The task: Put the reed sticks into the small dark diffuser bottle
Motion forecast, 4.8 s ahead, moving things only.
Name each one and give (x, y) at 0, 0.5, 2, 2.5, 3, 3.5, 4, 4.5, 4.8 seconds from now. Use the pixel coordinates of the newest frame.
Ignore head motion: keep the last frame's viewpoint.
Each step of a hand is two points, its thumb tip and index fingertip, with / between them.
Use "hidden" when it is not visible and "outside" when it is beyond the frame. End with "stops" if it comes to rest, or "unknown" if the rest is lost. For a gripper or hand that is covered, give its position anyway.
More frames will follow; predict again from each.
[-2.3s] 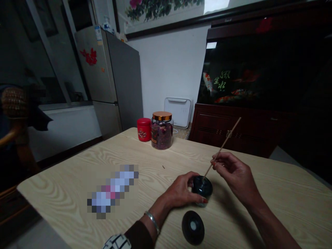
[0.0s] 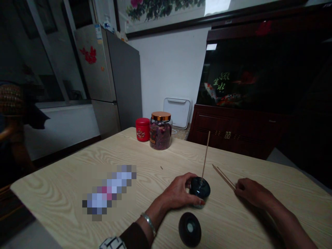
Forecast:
thin reed stick: hidden hidden hidden hidden hidden (234, 181) (243, 147) (212, 154) (208, 152)

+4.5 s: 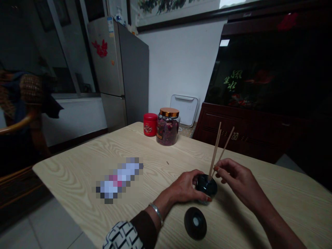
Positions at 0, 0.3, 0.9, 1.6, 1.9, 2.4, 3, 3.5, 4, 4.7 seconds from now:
thin reed stick: hidden hidden hidden (260, 148) (247, 148) hidden hidden hidden hidden hidden
thin reed stick: hidden hidden hidden hidden hidden hidden hidden (235, 190) (246, 174) (234, 154)
right hand: (215, 167)/(216, 170) (227, 173)/(229, 179) (242, 191)/(242, 194) (253, 154)/(255, 155) (236, 157)/(237, 158) (216, 175)/(218, 180) (241, 193)/(240, 193) (241, 194)/(238, 193) (246, 162)/(246, 164) (228, 158)/(231, 157)

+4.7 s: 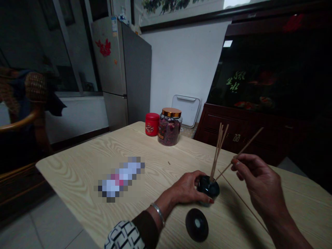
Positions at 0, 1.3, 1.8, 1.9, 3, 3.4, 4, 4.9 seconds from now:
small dark diffuser bottle: (208, 189) (208, 189) (209, 189) (208, 189) (208, 185) (208, 167) (215, 171) (215, 171)
thin reed stick: (244, 202) (246, 174) (265, 149) (264, 149) hidden hidden hidden hidden
left hand: (214, 206)/(209, 180) (214, 206)/(210, 180) (214, 206)/(210, 180) (214, 207)/(210, 180) (209, 209)/(206, 171) (201, 183)/(200, 170) (219, 161)/(209, 108) (197, 157)/(197, 129)
right hand: (232, 160)/(235, 158) (249, 166)/(249, 169) (254, 155)/(254, 157) (252, 155)/(253, 157) (208, 189)/(206, 176) (214, 168)/(218, 161) outside (295, 165)/(268, 136)

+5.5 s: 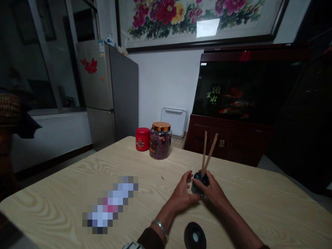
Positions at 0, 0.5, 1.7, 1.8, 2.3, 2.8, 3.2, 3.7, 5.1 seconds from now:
small dark diffuser bottle: (200, 184) (198, 191) (198, 191) (198, 191) (198, 191) (197, 191) (198, 191) (199, 192) (199, 198)
round black bottle cap: (195, 237) (195, 237) (212, 175) (210, 169) (204, 178) (203, 180) (202, 180) (202, 182) (203, 183)
bunch of reed sticks: (207, 152) (253, 144) hidden hidden hidden hidden hidden hidden (247, 226)
left hand: (203, 200)/(193, 172) (208, 208)/(200, 184) (207, 207)/(200, 183) (208, 208)/(200, 183) (208, 208)/(200, 183) (208, 208)/(201, 183) (208, 208)/(200, 183) (208, 208)/(200, 183) (203, 219)/(194, 178)
right hand: (196, 178)/(198, 171) (236, 154)/(231, 160) (210, 184)/(210, 170) (209, 172)/(212, 164) (203, 184)/(204, 171) (200, 190)/(202, 163) (209, 178)/(210, 164) (207, 182)/(207, 164) (208, 188)/(209, 177)

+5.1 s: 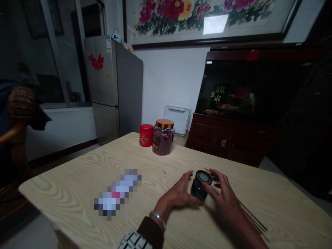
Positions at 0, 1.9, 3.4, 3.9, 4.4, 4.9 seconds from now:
round black bottle cap: (203, 178) (201, 178) (205, 181) (212, 171) (202, 228) (192, 232)
left hand: (202, 210)/(195, 174) (207, 203)/(203, 180) (209, 204)/(203, 184) (209, 205)/(203, 181) stops
right hand: (207, 182)/(209, 173) (198, 181)/(202, 174) (205, 191)/(195, 167) (213, 180)/(207, 164) (204, 242)/(210, 226) (212, 221)/(214, 216)

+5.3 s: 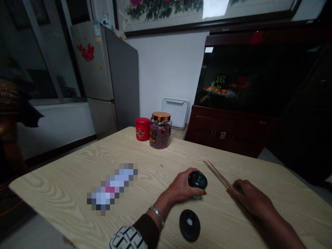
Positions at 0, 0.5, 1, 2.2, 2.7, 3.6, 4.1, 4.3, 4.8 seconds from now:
thin reed stick: hidden hidden (231, 182) (208, 152) (201, 154) stops
right hand: (232, 187)/(235, 190) (231, 187)/(234, 193) (234, 185)/(235, 191) (204, 162)/(203, 165) (221, 168)/(221, 172) (223, 182)/(222, 185) (222, 182)/(221, 184) (223, 183)/(220, 183) (227, 162)/(228, 164)

